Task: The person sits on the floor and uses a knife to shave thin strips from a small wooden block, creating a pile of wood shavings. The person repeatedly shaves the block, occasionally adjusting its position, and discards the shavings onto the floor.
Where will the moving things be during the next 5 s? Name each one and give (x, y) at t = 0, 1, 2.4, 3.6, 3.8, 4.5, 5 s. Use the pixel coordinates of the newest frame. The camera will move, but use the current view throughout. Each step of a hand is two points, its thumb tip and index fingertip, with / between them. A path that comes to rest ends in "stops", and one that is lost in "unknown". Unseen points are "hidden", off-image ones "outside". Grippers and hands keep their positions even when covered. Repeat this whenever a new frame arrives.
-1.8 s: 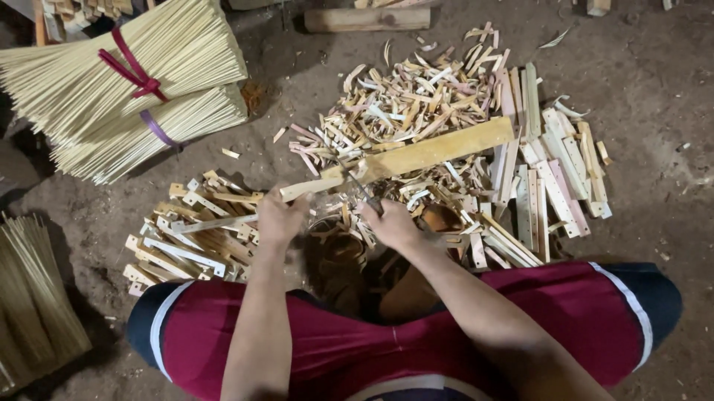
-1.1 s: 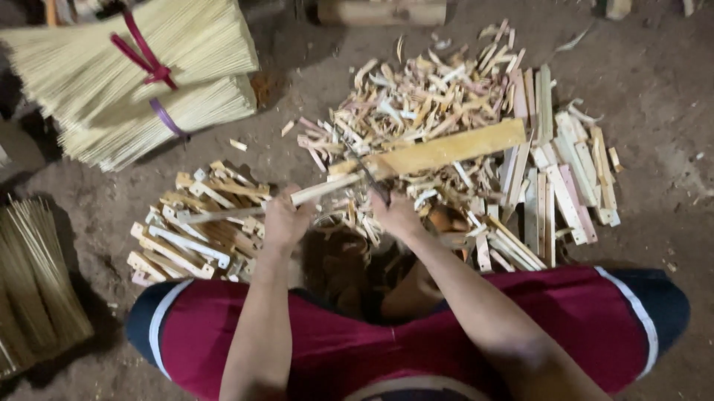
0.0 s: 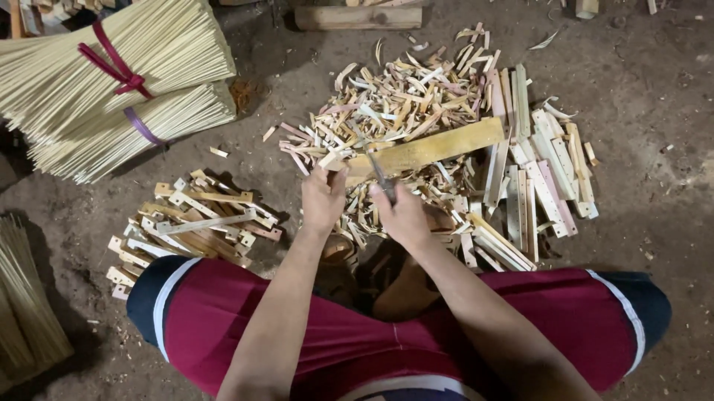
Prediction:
long dark-bladed knife: (374, 165) (367, 142) (384, 143) (349, 144) (350, 126) (358, 151) (360, 151)
left hand: (347, 172)/(342, 169) (332, 172)/(326, 164) (340, 170)/(336, 172) (342, 178)/(335, 182) (341, 178)/(335, 184) (347, 181)/(341, 178) (348, 180)/(340, 183)
right hand: (363, 191)/(377, 205) (364, 189)/(381, 210) (377, 187)/(387, 194) (373, 195)/(373, 218) (365, 193)/(379, 208) (382, 201)/(382, 217) (376, 194)/(381, 215)

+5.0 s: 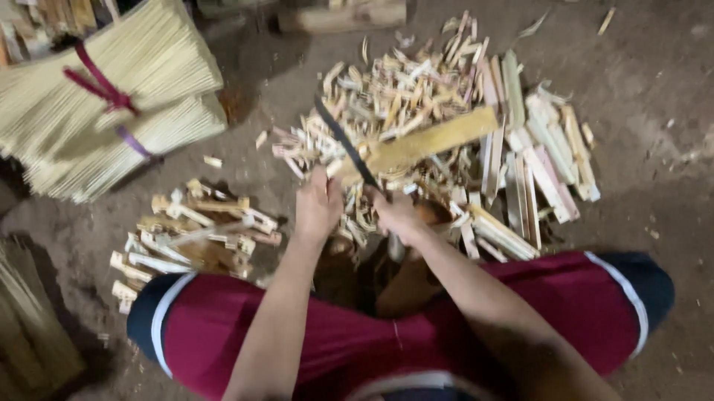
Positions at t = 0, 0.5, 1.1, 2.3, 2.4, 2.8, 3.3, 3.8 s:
long dark-bladed knife: (350, 150) (353, 151) (356, 135) (188, 245) (173, 263) (215, 183) (516, 113) (509, 121)
small pale wooden slat: (340, 167) (329, 166) (321, 186) (171, 255) (155, 283) hidden hidden hidden
left hand: (340, 181)/(332, 184) (326, 175)/(323, 172) (305, 206)/(302, 200) (210, 273)/(216, 273) (198, 283)/(200, 296) (245, 245)/(218, 235) (472, 185)/(464, 160) (473, 187)/(460, 172)
right hand: (370, 192)/(376, 213) (371, 199)/(380, 213) (367, 173)/(376, 197) (242, 287)/(257, 284) (225, 301)/(244, 292) (257, 236)/(271, 238) (496, 160)/(502, 165) (492, 166)/(495, 168)

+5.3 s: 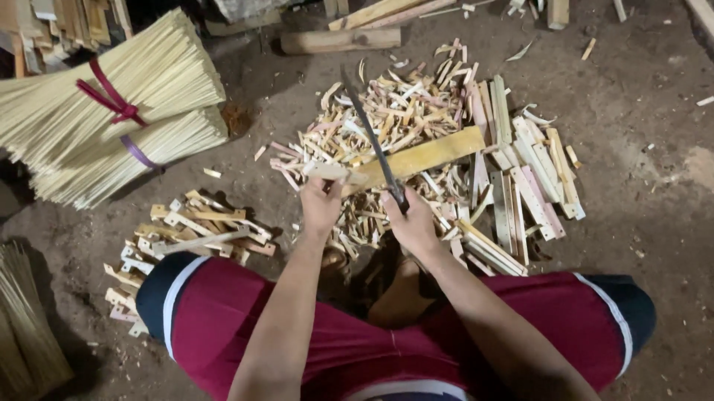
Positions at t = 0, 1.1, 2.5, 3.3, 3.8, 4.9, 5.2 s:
long dark-bladed knife: (374, 143) (342, 155) (348, 155) (345, 151) (349, 156) (349, 160) (401, 106)
left hand: (342, 177)/(338, 165) (334, 179)/(327, 175) (332, 184)/(323, 183) (331, 180)/(324, 166) (335, 185)/(328, 169) (329, 183)/(318, 170) (342, 186)/(333, 176)
right hand: (380, 199)/(387, 198) (360, 198)/(362, 219) (364, 185)/(364, 215) (368, 196)/(375, 227) (368, 202)/(375, 224) (363, 210)/(370, 223) (382, 196)/(374, 196)

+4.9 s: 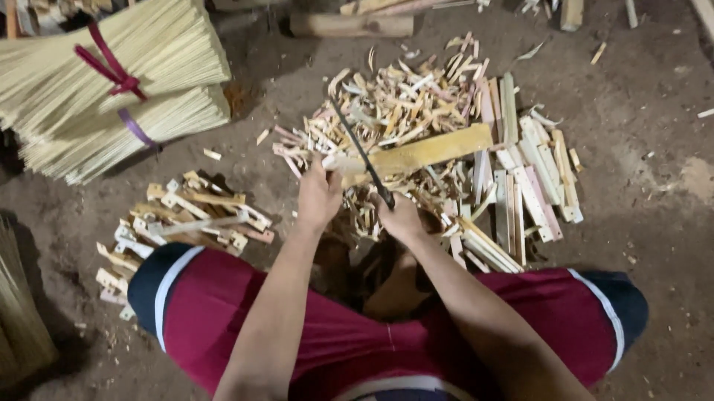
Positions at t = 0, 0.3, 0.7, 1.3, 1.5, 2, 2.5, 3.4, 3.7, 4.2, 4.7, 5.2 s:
long dark-bladed knife: (360, 150) (427, 98) (345, 134) (348, 132) (451, 101) (382, 107) (357, 156) (365, 140) (356, 152) (362, 162) (356, 140) (353, 147)
left hand: (340, 173)/(328, 159) (354, 177)/(345, 166) (350, 182)/(342, 169) (351, 182)/(341, 169) (353, 182)/(342, 165) (355, 184)/(346, 174) (358, 173)/(351, 169) (346, 176)/(336, 162) stops
right hand: (372, 203)/(377, 216) (401, 189)/(391, 188) (366, 197)/(379, 221) (369, 197)/(376, 218) (407, 202)/(390, 221) (380, 190)/(384, 199) (371, 201)/(383, 215) (366, 186)/(383, 211) (371, 203)/(378, 219) (372, 196)/(382, 212) (386, 196)/(384, 213) (371, 201)/(379, 217)

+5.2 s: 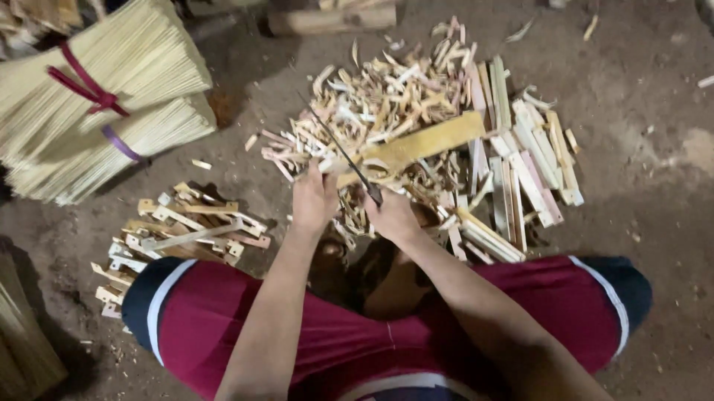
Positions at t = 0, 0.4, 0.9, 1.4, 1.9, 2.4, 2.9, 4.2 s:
long dark-bladed knife: (340, 150) (340, 156) (362, 124) (369, 168) (342, 159) (338, 165) (347, 173) (350, 175)
small pale wooden slat: (337, 166) (338, 168) (350, 180) (311, 165) (316, 168) (310, 166) (305, 164) (317, 166)
left hand: (340, 179)/(323, 162) (340, 179)/(324, 164) (355, 187)/(347, 174) (334, 165)/(332, 162) (321, 172)/(321, 163) (318, 166)/(315, 164) (314, 164)/(312, 156) (317, 172)/(316, 162)
right hand: (362, 203)/(372, 219) (356, 201)/(369, 212) (373, 178)/(372, 199) (360, 194)/(377, 194) (352, 204)/(369, 209) (354, 204)/(370, 206) (356, 199)/(368, 207) (346, 205)/(362, 223)

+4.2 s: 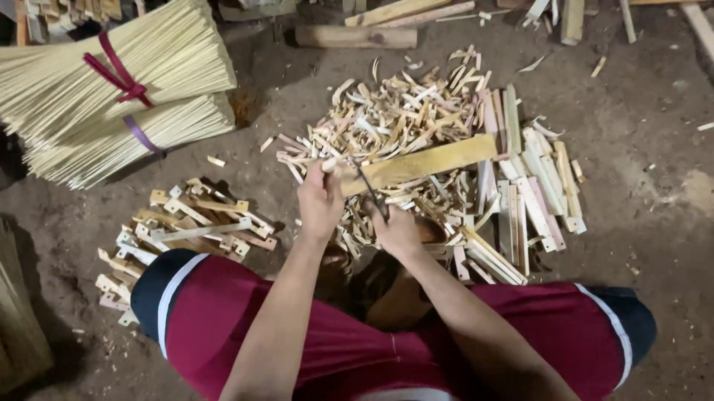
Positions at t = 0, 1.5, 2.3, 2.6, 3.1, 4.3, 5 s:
long dark-bladed knife: (366, 180) (367, 113) (341, 153) (390, 115) (335, 153) (357, 184) (378, 164)
small pale wooden slat: (338, 168) (325, 173) (320, 169) (323, 171) (329, 168) (308, 167) (331, 165)
left hand: (337, 174)/(338, 164) (320, 173)/(317, 170) (312, 170)/(315, 165) (320, 174)/(319, 173) (327, 171)/(327, 163) (298, 164)/(291, 159) (328, 167)/(324, 167)
right hand: (360, 210)/(373, 228) (378, 187)/(369, 217) (363, 191)/(356, 222) (381, 189)/(374, 213) (358, 209)/(365, 226) (359, 203)/(373, 212) (365, 179)/(373, 194)

